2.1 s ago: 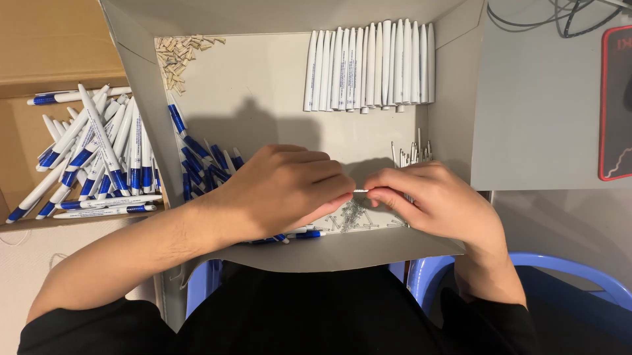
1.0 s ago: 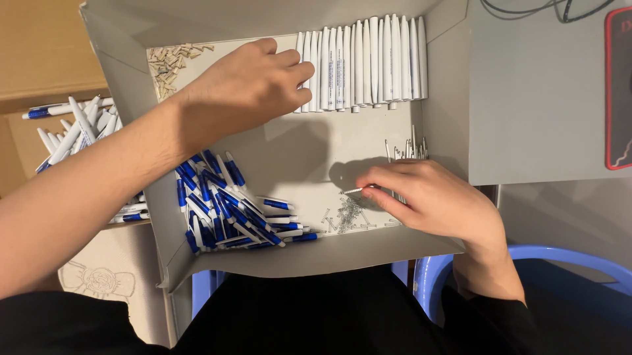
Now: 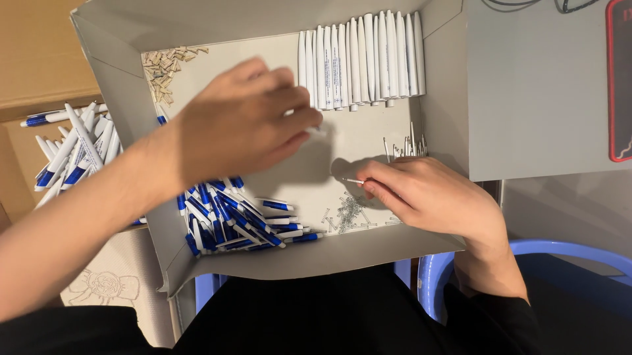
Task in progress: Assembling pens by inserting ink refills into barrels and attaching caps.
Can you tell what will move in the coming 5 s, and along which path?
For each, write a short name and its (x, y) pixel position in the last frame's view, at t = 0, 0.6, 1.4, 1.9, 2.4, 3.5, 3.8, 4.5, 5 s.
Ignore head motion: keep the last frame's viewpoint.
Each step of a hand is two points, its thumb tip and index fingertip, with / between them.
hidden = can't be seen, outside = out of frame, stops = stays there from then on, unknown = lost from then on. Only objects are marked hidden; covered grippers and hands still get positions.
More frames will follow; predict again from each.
thin white ink refill: (357, 181) (354, 184) (384, 192) hidden hidden hidden hidden hidden hidden
white pen barrel: (313, 131) (328, 179) (335, 188) (338, 191) (350, 207) (350, 196) stops
left hand: (313, 129)/(305, 124) (322, 175)/(316, 166) (320, 190)/(331, 180) (328, 205)/(330, 190) (348, 218)/(347, 203) (238, 180)/(237, 187) (247, 174)/(248, 173) (138, 91)/(155, 90) (125, 95)/(145, 103)
right hand: (373, 183)/(365, 185) (366, 188)/(363, 186) (373, 193)/(363, 189) (361, 204)/(355, 186) (352, 214)/(364, 207) (354, 205)/(347, 193) (355, 205)/(348, 193) (357, 203)/(352, 193) (357, 202)/(353, 192)

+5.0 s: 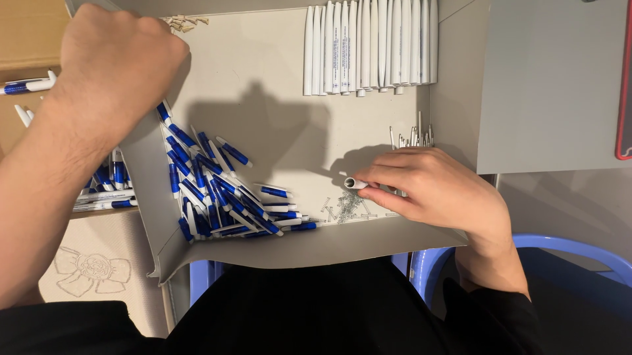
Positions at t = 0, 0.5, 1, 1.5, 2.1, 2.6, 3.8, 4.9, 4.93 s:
blue and white pen cap with clip: (233, 152) (233, 152) hidden hidden hidden hidden (294, 179) (300, 174) (300, 173)
small beige pen click piece: hidden (261, 102) (343, 183) hidden hidden (349, 190) (336, 182) hidden hidden
left hand: (119, 67)/(140, 76) (275, 94)/(264, 108) (333, 173)/(333, 173) (340, 176)/(338, 181) (332, 167)/(344, 177) (238, 145)/(265, 143) (271, 196)/(269, 176) (279, 188)/(283, 169) (278, 187)/(282, 168)

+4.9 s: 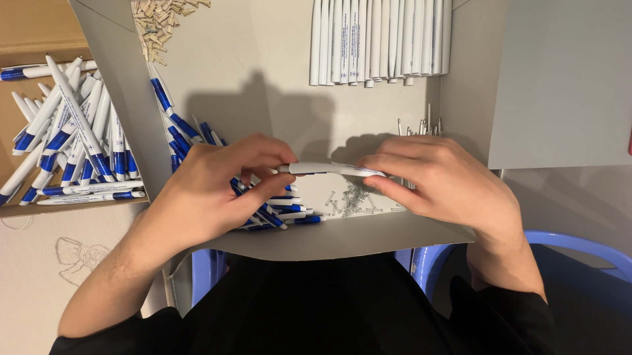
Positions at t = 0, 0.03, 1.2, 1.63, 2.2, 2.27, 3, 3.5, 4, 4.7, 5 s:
blue and white pen cap with clip: (308, 169) (308, 167) (307, 175) (307, 173) (308, 176) (308, 177) (306, 176) (307, 178) (309, 181) stops
left hand: (286, 183)/(290, 163) (285, 182)/(290, 162) (283, 184)/(304, 166) (284, 184)/(303, 165) (288, 190)/(304, 167) (288, 190)/(305, 168) (290, 191)/(305, 167) (293, 192)/(305, 171) (293, 193)/(309, 173) (295, 196)/(311, 178) (295, 197)/(315, 179)
right hand: (367, 182)/(363, 171) (369, 180)/(363, 169) (379, 170)/(365, 163) (377, 172)/(370, 161) (376, 175)/(370, 166) (376, 173)/(369, 167) (373, 184)/(360, 157) (374, 183)/(361, 160) (371, 180)/(358, 166) (371, 183)/(368, 171) (371, 177)/(359, 167)

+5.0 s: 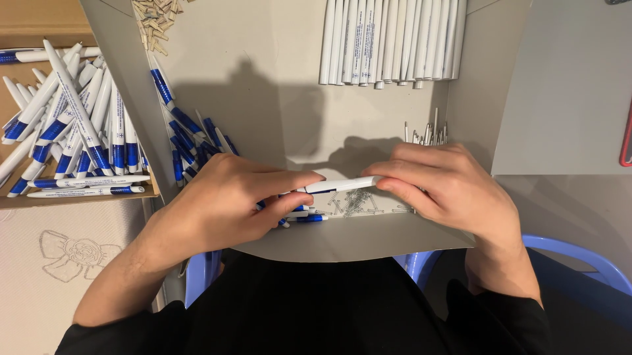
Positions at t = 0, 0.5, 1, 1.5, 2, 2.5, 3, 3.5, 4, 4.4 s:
white pen barrel: (368, 181) (368, 183) (368, 186) (373, 185) (372, 184) (378, 168) (390, 147) (375, 150) (359, 173) hidden
blue and white pen cap with clip: (321, 186) (321, 187) (323, 187) (323, 187) (320, 185) (316, 170) (308, 151) (297, 150) (291, 172) (41, 135)
left hand: (305, 198)/(326, 181) (305, 196)/(324, 184) (308, 199)/(326, 185) (308, 197)/(329, 176) (306, 195)/(329, 174) (301, 183)/(315, 161) (286, 164)/(303, 155) (282, 162)/(290, 145) (285, 174)/(295, 160) (58, 142)/(63, 137)
right hand: (382, 181)/(369, 170) (381, 183)/(371, 173) (378, 185)/(371, 176) (376, 192)/(361, 175) (373, 196)/(365, 175) (378, 188)/(372, 148) (395, 160)/(394, 134) (406, 150)/(409, 145) (418, 170)/(412, 183) (464, 144)/(445, 141)

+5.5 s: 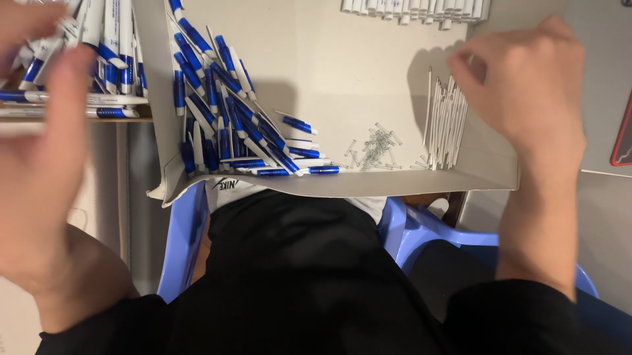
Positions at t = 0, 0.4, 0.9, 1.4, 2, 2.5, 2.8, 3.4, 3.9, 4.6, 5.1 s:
thin white ink refill: hidden hidden hidden (431, 107) (399, 56) (393, 68) (392, 69) (394, 73) (423, 63) (414, 75) (403, 50)
small metal spring: hidden hidden hidden hidden (379, 50) (391, 55) (390, 57) (393, 70) (400, 62) (388, 78) hidden
white pen barrel: (347, 5) (347, 5) (347, 5) (347, 5) (347, 5) (347, 5) (347, 5) (347, 5) (347, 5) outside (350, 49)
left hand: (85, 51)/(91, 30) (236, 145)/(245, 136) (345, 100)/(345, 111) (341, 124)/(347, 141) (374, 58)/(374, 42) (389, 52)/(375, 48) (383, 50)/(372, 51) (395, 75)/(394, 66) outside outside (371, 56)/(374, 46)
right hand: (468, 48)/(466, 65) (422, 83)/(436, 92) (436, 77)/(446, 90) (433, 69)/(442, 72) (409, 64)/(406, 59) (402, 76)/(405, 70) (401, 78)/(404, 70) (401, 80)/(406, 70) (420, 67)/(416, 69) (435, 79)/(432, 81) (423, 54)/(407, 43)

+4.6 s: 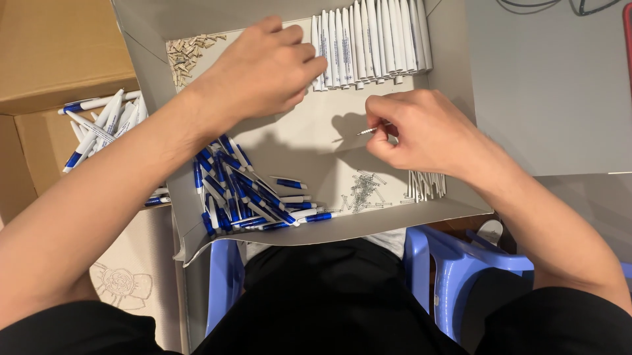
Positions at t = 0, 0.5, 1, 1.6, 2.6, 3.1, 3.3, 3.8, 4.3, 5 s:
thin white ink refill: (368, 131) (349, 117) (350, 121) hidden hidden hidden hidden hidden hidden hidden
white pen barrel: (316, 51) (311, 124) (330, 127) (344, 121) (349, 125) (347, 127) (346, 131) stops
small beige pen click piece: hidden hidden hidden hidden hidden hidden hidden (279, 69) (325, 117) (329, 124)
left hand: (301, 83)/(300, 72) (322, 129)/(322, 121) (332, 137)/(330, 127) (340, 138)/(342, 124) (172, 22)/(177, 25) (182, 37)/(173, 46) (178, 36)/(174, 50) (276, 67)/(274, 67) (312, 115)/(315, 118) (328, 129)/(323, 127)
right hand: (386, 131)/(385, 133) (365, 117)/(351, 111) (354, 123)/(349, 116) (355, 134)/(350, 104) (355, 138)/(364, 136) (355, 140)/(358, 139) (356, 142)/(356, 141) (354, 141)/(349, 138) (353, 143)/(346, 135) (353, 144)/(346, 134)

